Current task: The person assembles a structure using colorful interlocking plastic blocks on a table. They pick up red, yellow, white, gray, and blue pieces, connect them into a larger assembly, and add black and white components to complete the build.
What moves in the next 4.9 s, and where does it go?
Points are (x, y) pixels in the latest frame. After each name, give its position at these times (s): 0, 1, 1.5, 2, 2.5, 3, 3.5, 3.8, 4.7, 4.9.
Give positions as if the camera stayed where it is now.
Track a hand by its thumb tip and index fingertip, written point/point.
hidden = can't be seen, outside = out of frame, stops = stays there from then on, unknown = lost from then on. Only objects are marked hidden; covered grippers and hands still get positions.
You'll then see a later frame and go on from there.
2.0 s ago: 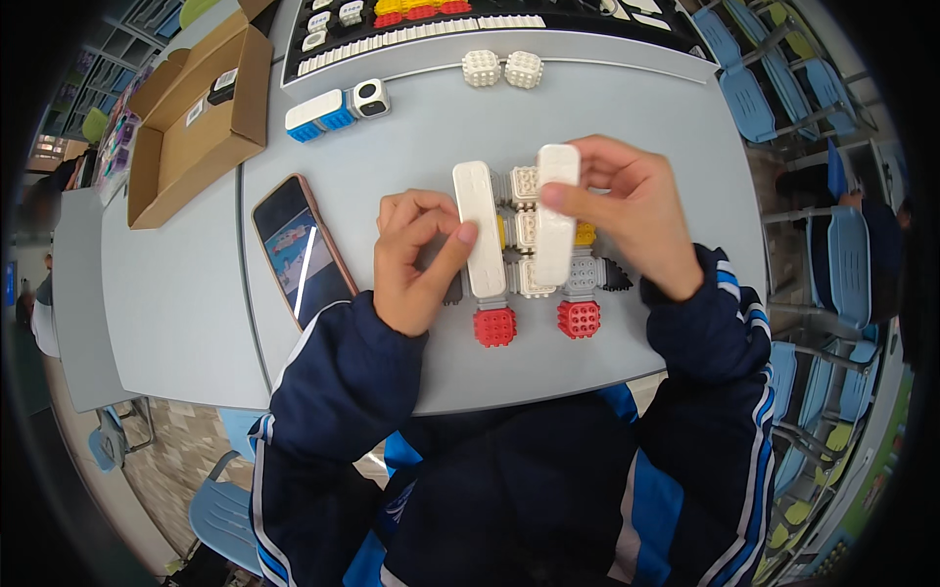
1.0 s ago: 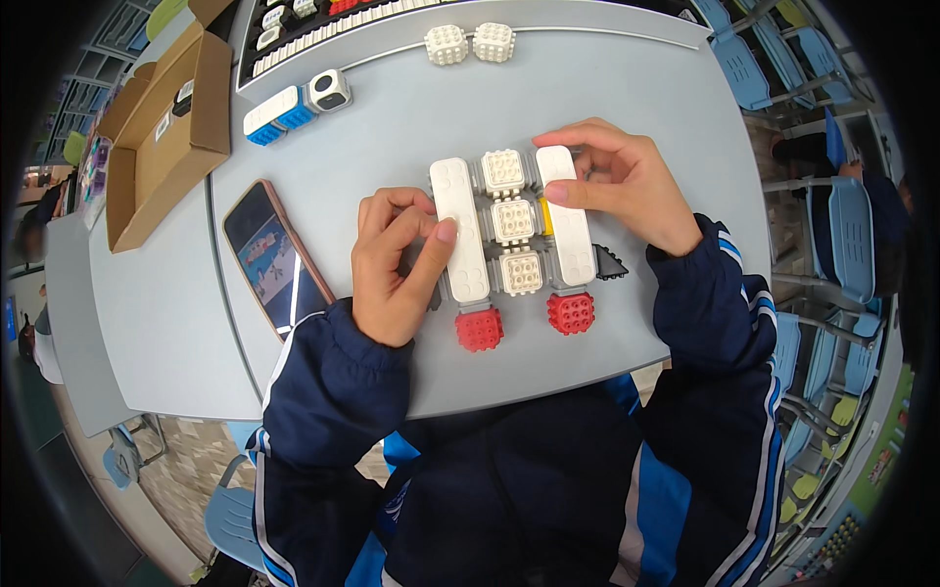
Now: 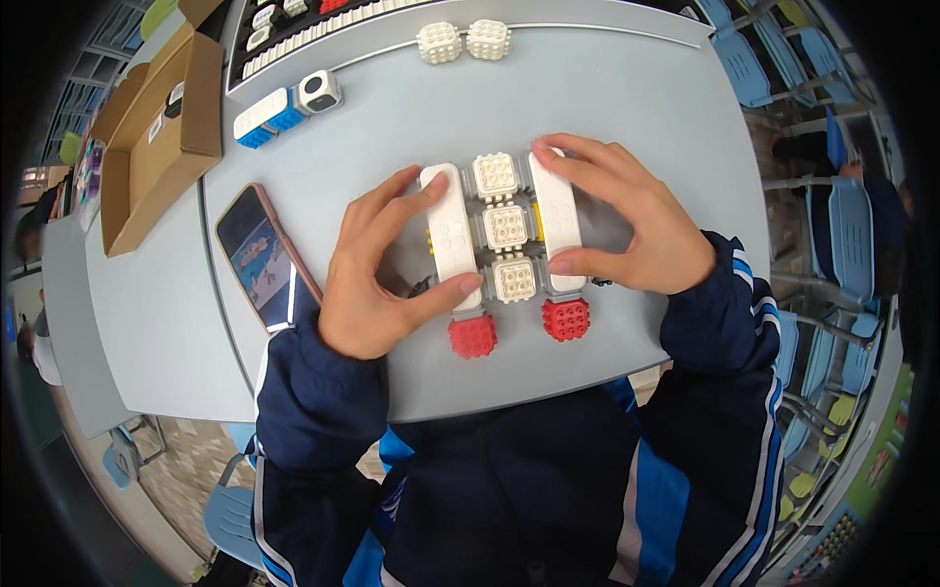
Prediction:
multicolored block assembly: (508, 245) (502, 242) (509, 288) (515, 363) (523, 386) (505, 294) (497, 271) (493, 266) (481, 215) (474, 194)
long white cover plate: (451, 236) (448, 232) (450, 289) (442, 418) (452, 443) (440, 308) (437, 262) (432, 257) (418, 204) (416, 180)
long white cover plate: (557, 219) (550, 220) (568, 269) (614, 381) (615, 409) (570, 282) (553, 250) (551, 244) (539, 194) (530, 176)
left hand: (465, 285)/(443, 190) (439, 220)/(419, 181) (448, 256)/(453, 220) (484, 417)/(461, 322) (491, 437)/(473, 354) (449, 286)/(434, 205) (460, 267)/(443, 202) (455, 260)/(439, 197) (441, 264)/(430, 204) (410, 222)/(413, 189)
right hand: (558, 263)/(539, 149) (536, 205)/(531, 158) (558, 230)/(542, 167) (567, 377)/(563, 304) (571, 396)/(574, 324) (565, 250)/(532, 211) (538, 250)/(525, 152) (538, 258)/(525, 138) (535, 263)/(533, 132) (529, 232)/(530, 131)

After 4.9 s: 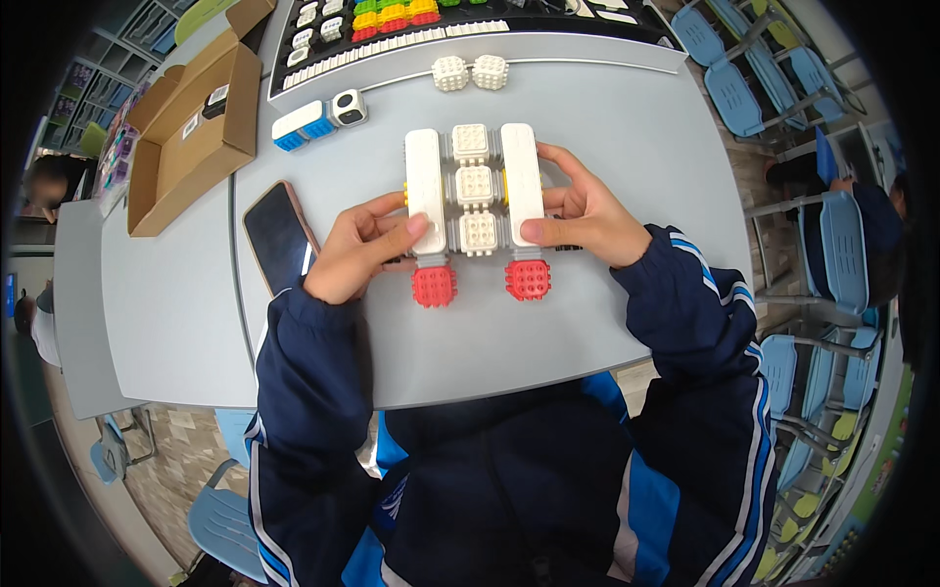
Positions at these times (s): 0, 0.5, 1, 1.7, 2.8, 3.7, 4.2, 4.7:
multicolored block assembly: (476, 204) (467, 191) (465, 194) (476, 189) (486, 153) (481, 116) stops
long white cover plate: (426, 191) (423, 172) (424, 170) (502, 151) (529, 148) (522, 111) stops
long white cover plate: (523, 183) (513, 180) (508, 190) (470, 230) (447, 173) (443, 127) stops
white studded block: (451, 73) (451, 73) (451, 73) (451, 73) (599, 98) (604, 103) (500, 286) (464, 252)
white studded block: (491, 72) (491, 72) (491, 72) (491, 72) (623, 113) (630, 124) (543, 291) (520, 237)
left hand: (420, 219)/(423, 197) (426, 209)/(415, 168) (423, 222)/(410, 171) (445, 267)/(454, 250) (415, 221)/(469, 183) (332, 280)/(287, 236) (467, 347)/(480, 321) (460, 276)/(464, 230)
right hand: (521, 228)/(525, 150) (526, 195)/(529, 155) (537, 183)/(538, 161) (530, 272)/(515, 256) (602, 116)/(592, 93) (609, 126)/(598, 94) (529, 292)/(498, 300) (529, 266)/(511, 212)

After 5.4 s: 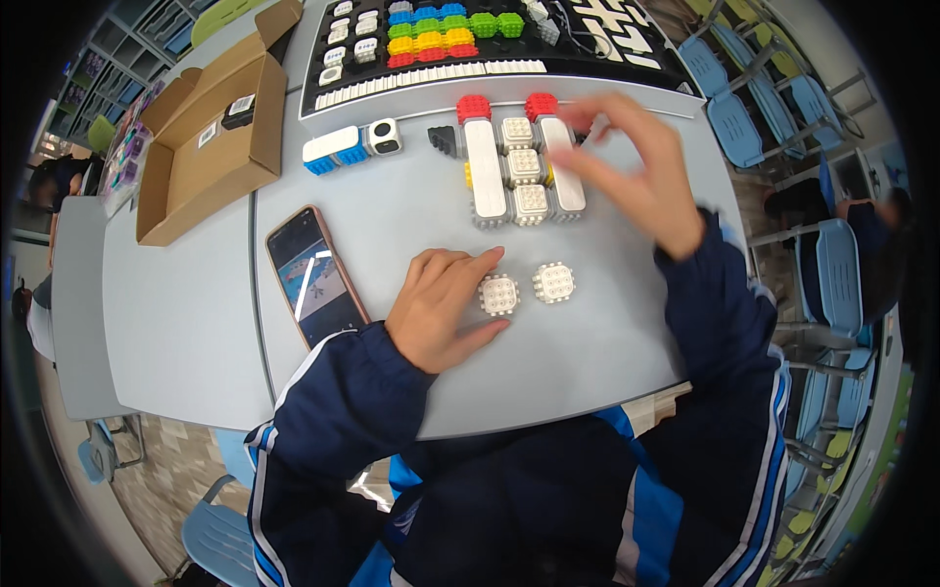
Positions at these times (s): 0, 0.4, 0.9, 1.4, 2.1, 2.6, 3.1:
red studded block: (463, 51) (483, 48) (483, 29) (467, 266) (526, 350) (525, 350) (511, 351)
red studded block: (432, 56) (432, 56) (432, 56) (432, 56) (447, 49) (571, 210) (561, 331)
left hand: (493, 320)/(500, 252) (503, 318)/(515, 262) (506, 321)/(497, 245) (485, 294)/(462, 236) (507, 352)/(533, 347) (500, 359)/(527, 340) (489, 361)/(518, 335)
right hand: (556, 158)/(567, 111) (460, 47)/(476, 26) (470, 14)/(497, 16) (452, 266)/(451, 214) (433, 47)/(459, 43) (574, 204)/(603, 192) (555, 342)/(581, 320)

